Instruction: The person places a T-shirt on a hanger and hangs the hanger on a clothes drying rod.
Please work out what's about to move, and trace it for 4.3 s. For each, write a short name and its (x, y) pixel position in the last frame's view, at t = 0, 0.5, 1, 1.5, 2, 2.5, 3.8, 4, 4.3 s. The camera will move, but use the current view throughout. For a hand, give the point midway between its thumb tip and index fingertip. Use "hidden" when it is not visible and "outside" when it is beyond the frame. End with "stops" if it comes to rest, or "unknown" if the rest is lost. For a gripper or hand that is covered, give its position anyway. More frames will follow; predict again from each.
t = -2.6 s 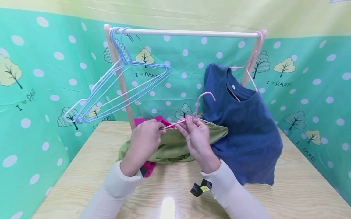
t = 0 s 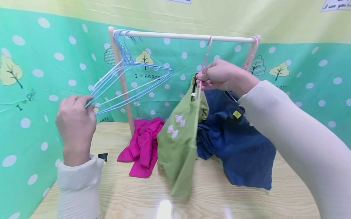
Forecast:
green printed T-shirt: (181, 137) (212, 134) (218, 132) (225, 131) (224, 132) (226, 133) (242, 123) stops
pink wire hanger: (201, 82) (223, 79) (232, 79) (242, 79) (242, 81) (242, 83) (259, 61) stops
blue wire hanger: (127, 85) (128, 85) (129, 85) (130, 85) (130, 85) (130, 85) (131, 84) (131, 79) (130, 71)
left hand: (86, 101) (84, 101) (83, 101) (85, 102) (86, 102) (90, 102) (92, 103) (94, 102) (93, 99)
right hand: (195, 77) (218, 81) unknown

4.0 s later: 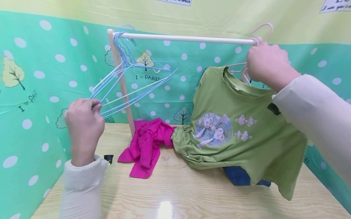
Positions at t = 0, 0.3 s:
blue wire hanger: (131, 81) (130, 72)

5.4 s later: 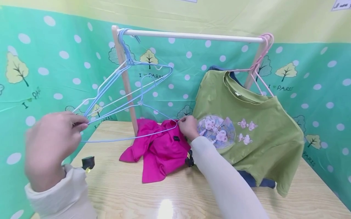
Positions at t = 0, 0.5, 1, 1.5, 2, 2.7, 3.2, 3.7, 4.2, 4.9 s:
blue wire hanger: (135, 120) (142, 119) (153, 114) (147, 112) (146, 112) (153, 114) (156, 114) (160, 113) (157, 111) (165, 110)
magenta T-shirt: (160, 148) (160, 148) (161, 144) (161, 143) (161, 143) (161, 144) (161, 143) (161, 143) (162, 143) (165, 141)
left hand: (82, 123) (95, 126) (104, 124) (95, 122) (91, 121) (96, 121) (100, 120) (102, 117) (99, 117) (112, 118)
right hand: (177, 123) (177, 120) (170, 105) (182, 108) (184, 108) (182, 111) (180, 106) (170, 98) (175, 102) (169, 99)

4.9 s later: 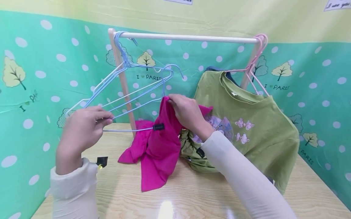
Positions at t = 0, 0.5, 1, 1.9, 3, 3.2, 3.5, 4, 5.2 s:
blue wire hanger: (162, 111) (169, 110) (172, 110) (173, 109) (184, 107) (185, 108) (187, 110) (188, 113) (188, 113)
magenta T-shirt: (162, 142) (164, 142) (166, 144) (160, 137) (158, 129) (155, 128) (148, 128) (151, 129) (156, 130)
left hand: (109, 120) (118, 114) (167, 132) (175, 145) (138, 131) (131, 125) (124, 117) (123, 119) (127, 117)
right hand: (166, 100) (173, 99) (176, 100) (175, 99) (188, 101) (190, 102) (191, 105) (192, 109) (190, 110)

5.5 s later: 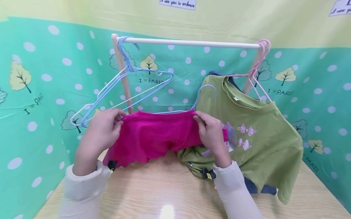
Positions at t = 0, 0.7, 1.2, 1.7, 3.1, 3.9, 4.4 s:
blue wire hanger: (190, 118) (188, 125) (187, 121) (192, 116) (169, 129) (155, 123) (148, 120)
magenta T-shirt: (156, 134) (155, 141) (155, 140) (152, 131) (158, 143) (153, 140) (151, 137)
left hand: (120, 120) (119, 135) (124, 126) (107, 116) (147, 127) (133, 118) (127, 115)
right hand: (191, 115) (192, 122) (189, 118) (195, 113) (173, 125) (181, 123) (187, 124)

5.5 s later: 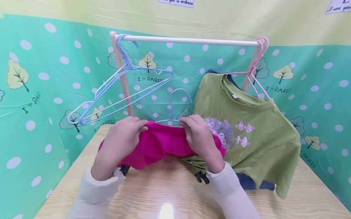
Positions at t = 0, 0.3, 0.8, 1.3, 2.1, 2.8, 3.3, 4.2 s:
blue wire hanger: (171, 127) (175, 126) (179, 123) (184, 118) (187, 121) (182, 122) (177, 122) (159, 110)
magenta T-shirt: (159, 142) (159, 143) (158, 140) (155, 135) (149, 134) (156, 140) (160, 141) (152, 130)
left hand: (145, 128) (138, 129) (131, 130) (111, 127) (98, 116) (120, 121) (137, 124) (112, 105)
right hand: (178, 123) (182, 122) (185, 118) (191, 114) (195, 116) (189, 117) (183, 117) (194, 119)

